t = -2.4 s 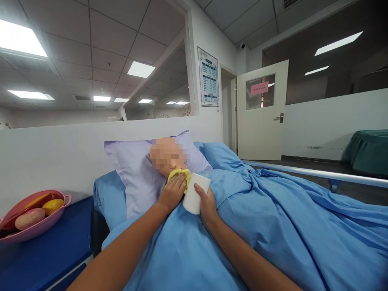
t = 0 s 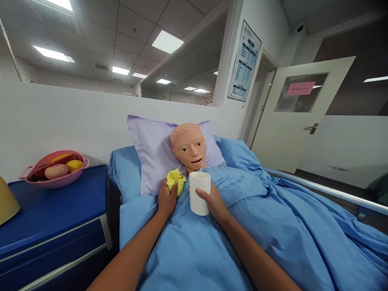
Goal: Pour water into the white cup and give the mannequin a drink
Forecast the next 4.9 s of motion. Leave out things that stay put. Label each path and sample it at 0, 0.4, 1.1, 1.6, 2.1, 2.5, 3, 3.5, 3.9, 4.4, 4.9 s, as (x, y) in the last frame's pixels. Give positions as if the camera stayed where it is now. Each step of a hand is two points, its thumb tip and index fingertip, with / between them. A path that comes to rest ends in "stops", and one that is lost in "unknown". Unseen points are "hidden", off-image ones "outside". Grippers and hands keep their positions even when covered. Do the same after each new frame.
white cup with straw: (200, 193) (199, 195) (200, 192) (202, 191) (199, 192) (200, 191) (200, 191) (202, 190) (206, 186) (206, 190) hidden
yellow cloth: (176, 181) (175, 181) (175, 181) (175, 181) (176, 181) (176, 181) (175, 181) (175, 180) (176, 181) (182, 182) (202, 162)
left hand: (175, 181)/(172, 182) (175, 181)/(172, 182) (175, 181)/(172, 183) (175, 181)/(172, 182) (175, 181)/(172, 183) (175, 181)/(172, 182) (175, 181)/(172, 182) (175, 181)/(172, 182) (176, 182)/(172, 181) (180, 184)/(181, 174) (206, 169)/(209, 169)
right hand: (194, 188)/(194, 180) (193, 187)/(193, 180) (196, 183)/(194, 178) (199, 180)/(195, 179) (194, 185)/(194, 178) (196, 182)/(195, 177) (197, 183)/(195, 177) (200, 180)/(196, 179) (208, 176)/(201, 176) (202, 184)/(204, 177) unknown

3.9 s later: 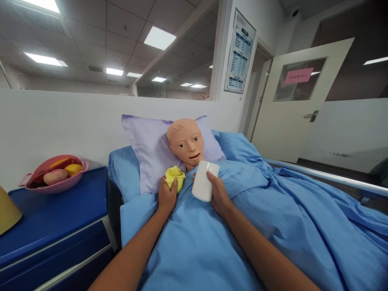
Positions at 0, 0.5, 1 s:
yellow cloth: (175, 178) (181, 179) (200, 157)
left hand: (175, 179)/(171, 178) (178, 181)/(179, 171) (204, 164)/(208, 163)
right hand: (206, 171)/(199, 171) (200, 179)/(203, 172) unknown

